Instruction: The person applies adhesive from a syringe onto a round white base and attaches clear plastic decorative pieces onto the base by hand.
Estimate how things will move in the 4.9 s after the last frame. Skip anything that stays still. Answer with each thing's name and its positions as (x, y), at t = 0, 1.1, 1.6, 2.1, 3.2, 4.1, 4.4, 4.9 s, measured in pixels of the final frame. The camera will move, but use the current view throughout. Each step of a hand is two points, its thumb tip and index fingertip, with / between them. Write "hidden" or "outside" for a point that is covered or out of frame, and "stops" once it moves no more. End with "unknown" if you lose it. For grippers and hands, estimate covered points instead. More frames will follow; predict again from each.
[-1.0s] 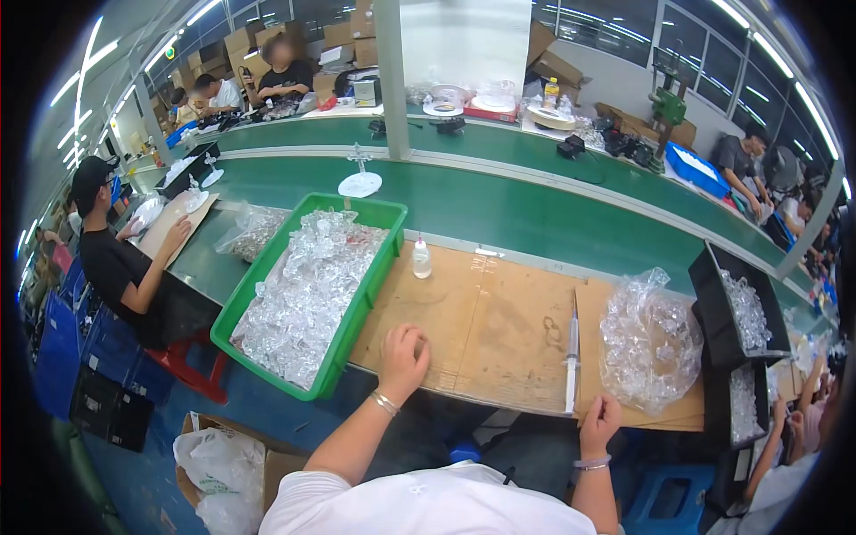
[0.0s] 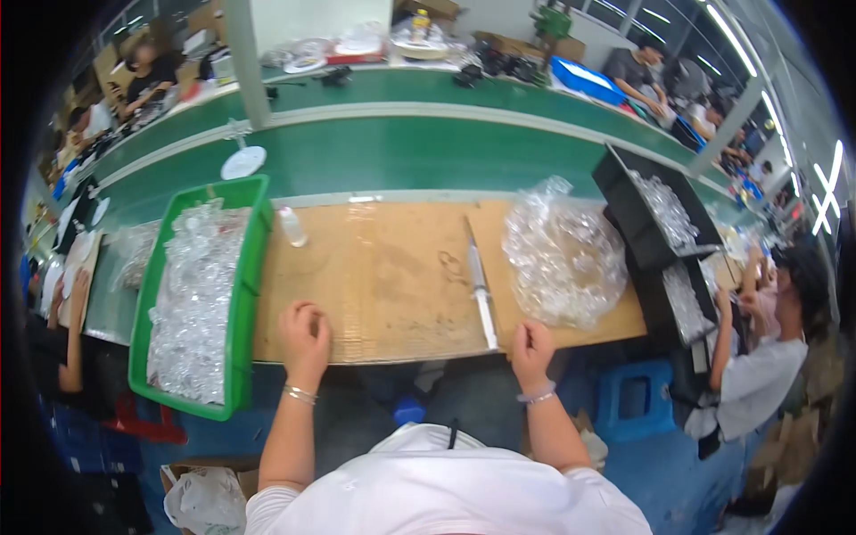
small glue bottle with pink nozzle: (292, 226) (292, 226) (290, 219) (402, 232) (518, 200) stops
left hand: (322, 320)/(318, 317) (322, 321)/(316, 312) (302, 224)/(278, 209) (411, 239)/(401, 218) (514, 217)/(517, 192) (478, 217)/(474, 206) (480, 213)/(476, 204) (340, 131)/(320, 113)
right hand: (521, 326)/(520, 327) (524, 326)/(522, 329) (524, 326)/(521, 329) (523, 327)/(521, 329) (601, 309)/(602, 311) (543, 295)/(547, 270) (549, 289)/(554, 266) (550, 332)/(554, 315)

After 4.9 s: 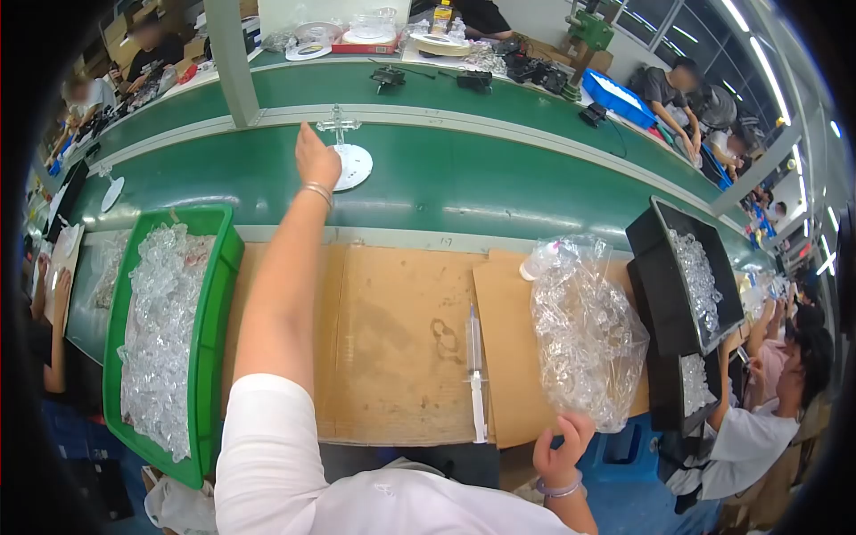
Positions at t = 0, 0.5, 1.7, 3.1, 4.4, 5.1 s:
round white base with clear cross: (348, 165) (368, 166) (398, 329) stops
clear plastic figurine: hidden hidden hidden (323, 363) (366, 318) (366, 319)
clear plastic decorative piece: hidden hidden (623, 344) (400, 393) (399, 390) (396, 378)
left hand: (328, 145)/(304, 121) (353, 118)/(348, 108) (183, 325)/(192, 306) (302, 357)/(310, 340) (363, 334)/(358, 314) (367, 336)/(357, 319)
right hand: (549, 430)/(557, 419) (614, 341)/(614, 329) (649, 344)/(638, 338) (408, 410)/(407, 377) (410, 423)/(401, 403) (411, 396)/(402, 369)

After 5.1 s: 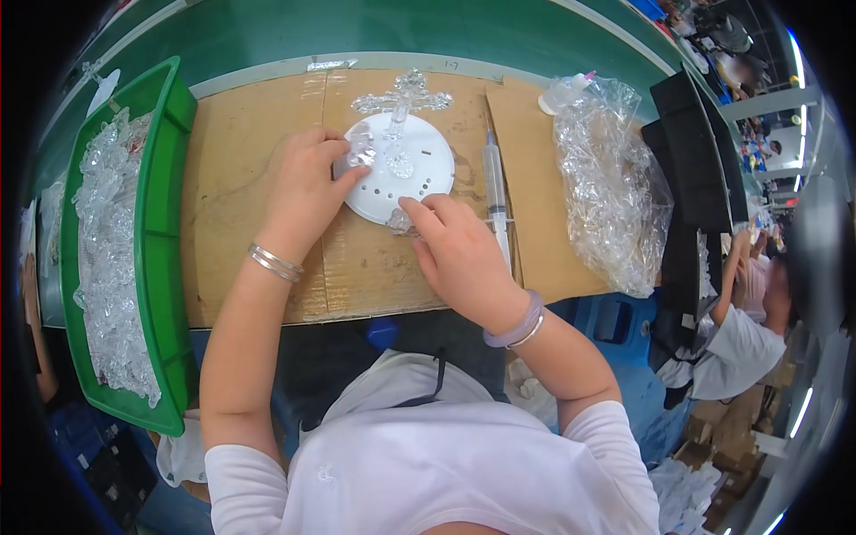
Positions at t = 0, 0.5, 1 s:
clear plastic figurine: (357, 150) (365, 151) (321, 136)
clear plastic decorative piece: (403, 221) (385, 190) hidden
left hand: (359, 171)/(345, 152) (360, 173)/(360, 143) (312, 160)/(323, 134)
right hand: (422, 243)/(410, 207) (401, 211)/(398, 188) (364, 219)/(365, 207)

